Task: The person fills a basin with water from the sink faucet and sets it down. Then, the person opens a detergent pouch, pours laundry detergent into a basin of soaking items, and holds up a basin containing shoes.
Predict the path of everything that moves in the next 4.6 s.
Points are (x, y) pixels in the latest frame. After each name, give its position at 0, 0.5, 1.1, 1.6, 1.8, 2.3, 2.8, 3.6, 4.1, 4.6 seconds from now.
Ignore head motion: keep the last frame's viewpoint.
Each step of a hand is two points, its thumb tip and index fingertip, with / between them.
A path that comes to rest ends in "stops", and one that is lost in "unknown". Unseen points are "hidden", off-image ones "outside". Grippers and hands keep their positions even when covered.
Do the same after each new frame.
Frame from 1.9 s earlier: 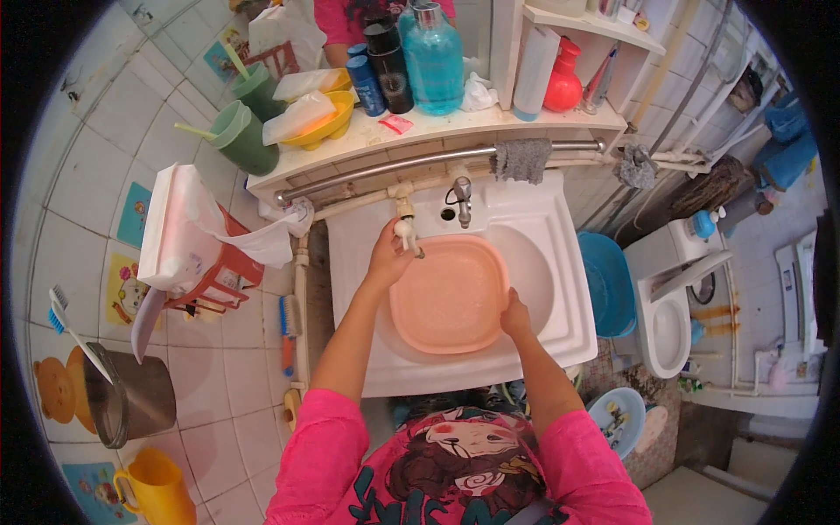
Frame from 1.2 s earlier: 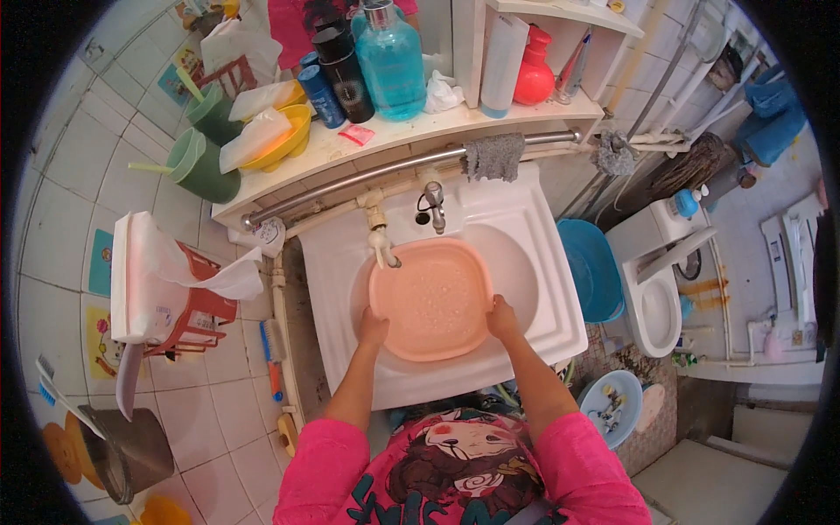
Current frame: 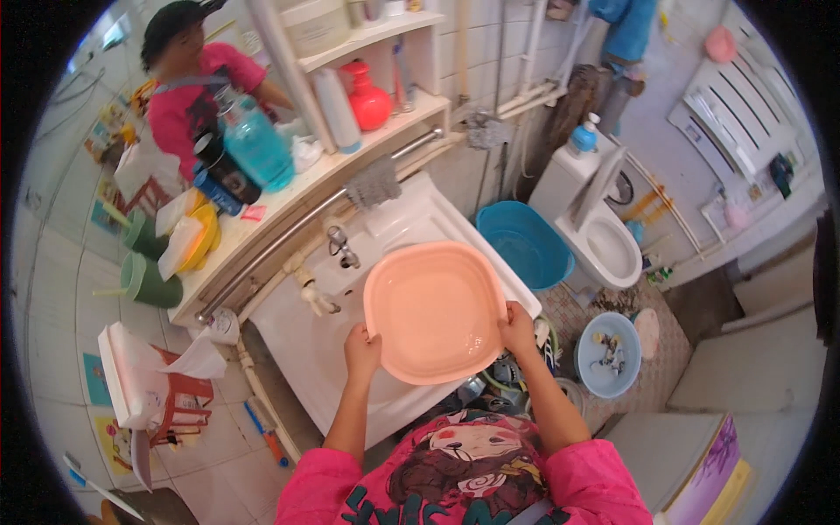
peach plastic basin: (434, 312) (536, 317) (619, 364) (613, 374) (601, 378) (589, 382) (589, 378) (596, 370) stops
left hand: (377, 335)/(374, 326) (469, 314)/(469, 303) (579, 351)/(578, 342) (588, 357)/(588, 350) (576, 358)/(576, 353) (571, 361)/(569, 356) (576, 355)/(572, 350) (594, 341)/(591, 340) (612, 337)/(608, 338) (620, 336)/(615, 336)
right hand: (503, 319)/(503, 306) (584, 351)/(588, 338) (636, 400)/(641, 391) (621, 412)/(625, 407) (609, 413)/(612, 408) (593, 415)/(595, 412) (592, 412)/(592, 411) (595, 406)/(594, 402) (594, 402)/(592, 398) (585, 403)/(582, 398)

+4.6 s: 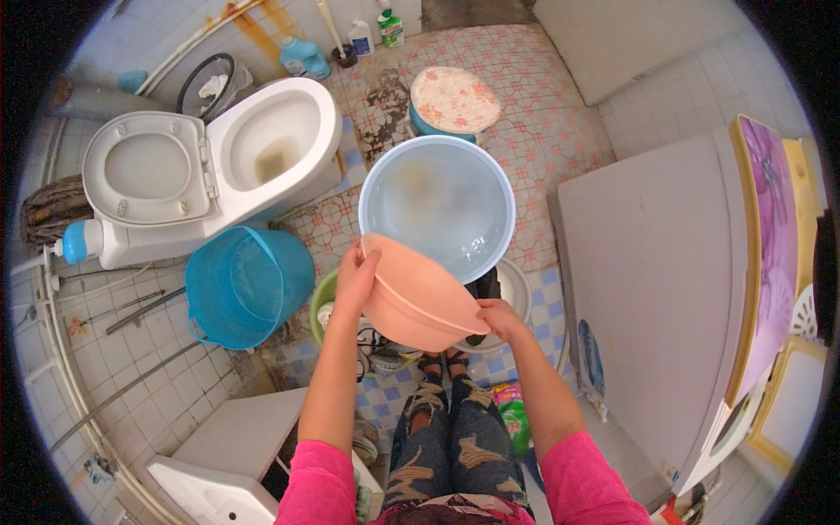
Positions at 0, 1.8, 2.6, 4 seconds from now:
peach plastic basin: (419, 295) (670, 368) (779, 329) (788, 292)
left hand: (375, 250)/(372, 256) (574, 421)/(596, 346) (755, 363)/(755, 303) (785, 302)/(763, 286)
right hand: (476, 315)/(468, 306) (677, 435)/(700, 406) (758, 407)/(764, 392) (774, 397)/(769, 370)

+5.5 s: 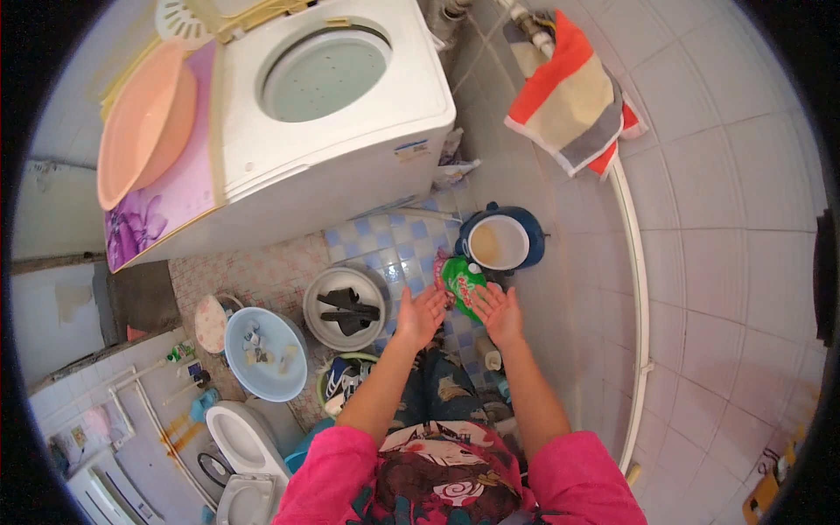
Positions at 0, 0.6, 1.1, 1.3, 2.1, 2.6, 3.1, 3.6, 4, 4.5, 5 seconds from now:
green detergent pouch: (461, 285) (461, 285) (462, 281) (452, 281) (404, 319) (308, 410) (250, 440) (203, 429) (213, 411) (220, 477) (230, 493)
white screw cap: (474, 268) (474, 268) (473, 267) (458, 267) (369, 305) (269, 434) (187, 443) (163, 460) (197, 487) outside outside
left hand: (404, 286)/(433, 288) (449, 285)/(471, 291) (425, 292)/(445, 297) (417, 292)/(436, 296) (366, 324)/(370, 323) (312, 389)/(266, 362) (231, 426)/(245, 415) (206, 458)/(211, 438) (216, 493)/(211, 471) outside/(234, 522) outside
right hand: (512, 286)/(487, 282) (501, 308)/(508, 302) (472, 309)/(486, 300) (468, 306)/(476, 304) (427, 322)/(426, 317) (334, 402)/(336, 393) (205, 426)/(222, 414) (130, 357)/(104, 319) (240, 311)/(259, 326) (234, 395)/(243, 405) (228, 420)/(239, 430)

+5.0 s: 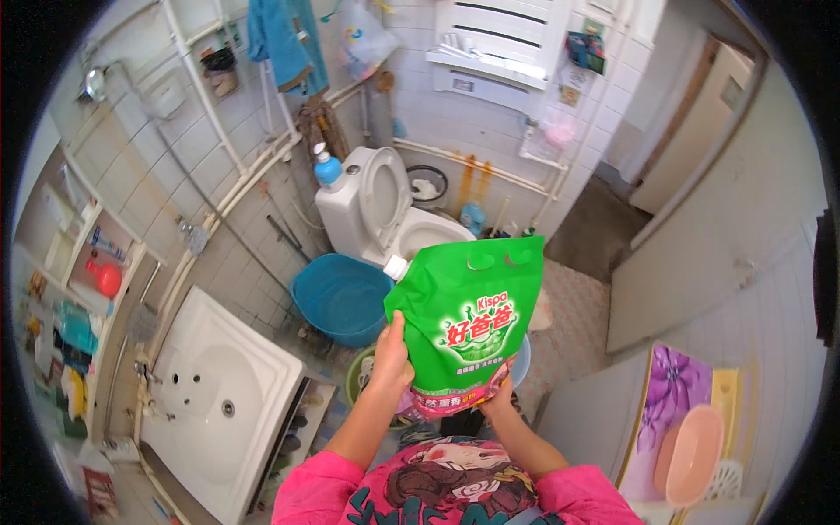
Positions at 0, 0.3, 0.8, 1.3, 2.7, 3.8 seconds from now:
green detergent pouch: (465, 325) (456, 292) (464, 263) (441, 285) (412, 342) (447, 377)
white screw cap: (395, 268) (370, 259) (365, 267) (338, 311) (372, 449) (439, 497)
left hand: (397, 312)/(416, 309) (388, 296)/(405, 290) (407, 286)/(416, 279) (386, 325)/(396, 313) (425, 419)/(410, 400) unknown
right hand: (505, 365)/(486, 355) (505, 322)/(487, 318) (527, 266)/(510, 269) (509, 278)/(493, 285) (447, 267)/(442, 288) (460, 284)/(464, 305)

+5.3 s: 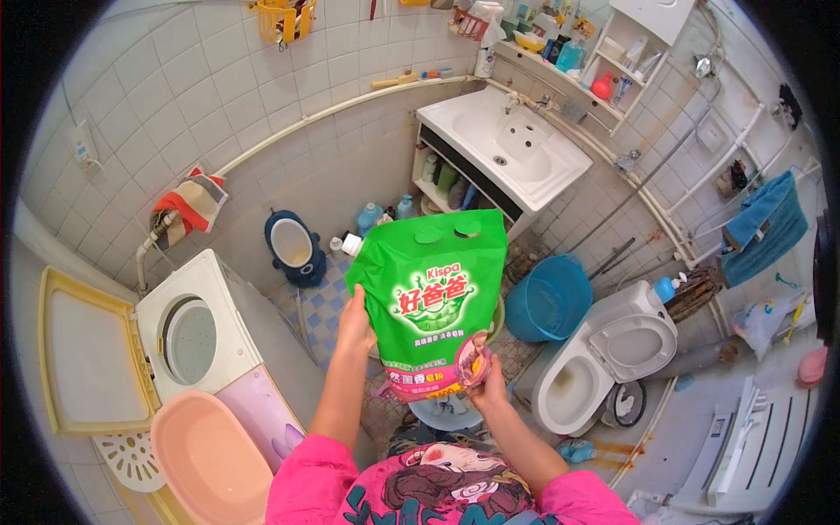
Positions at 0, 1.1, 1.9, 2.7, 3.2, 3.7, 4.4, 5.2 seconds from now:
green detergent pouch: (430, 302) (430, 300) (430, 318) (428, 324) (425, 316) stops
white screw cap: (352, 244) (346, 262) (351, 304) (368, 303) (364, 288) (369, 284) (378, 287) (378, 283)
left hand: (359, 285)/(378, 281) (365, 297)/(379, 291) (384, 326)/(385, 319) (390, 330)/(395, 324) (394, 330)/(396, 321) (391, 320)/(394, 314) stops
right hand: (494, 355)/(474, 349) (496, 334)/(480, 333) (493, 331)/(478, 334) (477, 342)/(464, 343) (473, 337)/(460, 337) (470, 344)/(456, 344) (455, 330)/(445, 334) (450, 321)/(454, 307)

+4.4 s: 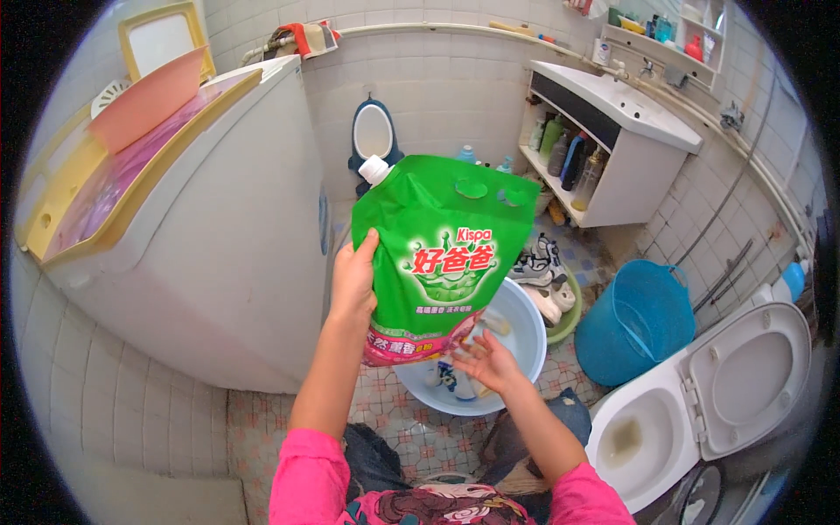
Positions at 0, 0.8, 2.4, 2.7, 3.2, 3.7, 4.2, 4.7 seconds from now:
green detergent pouch: (440, 256) (446, 252) (478, 273) stops
white screw cap: (374, 169) (378, 163) (420, 204) (427, 210) (420, 206) (421, 209) stops
left hand: (374, 228)/(386, 228) (374, 224)/(389, 221) (425, 209)/(426, 196) (424, 203)/(417, 197) (418, 214)/(422, 199) (421, 195)/(407, 209) (419, 195)/(419, 197) (415, 218)/(420, 211)
right hand: (486, 329)/(469, 333) (480, 288)/(495, 270) (508, 293)/(508, 290) stops

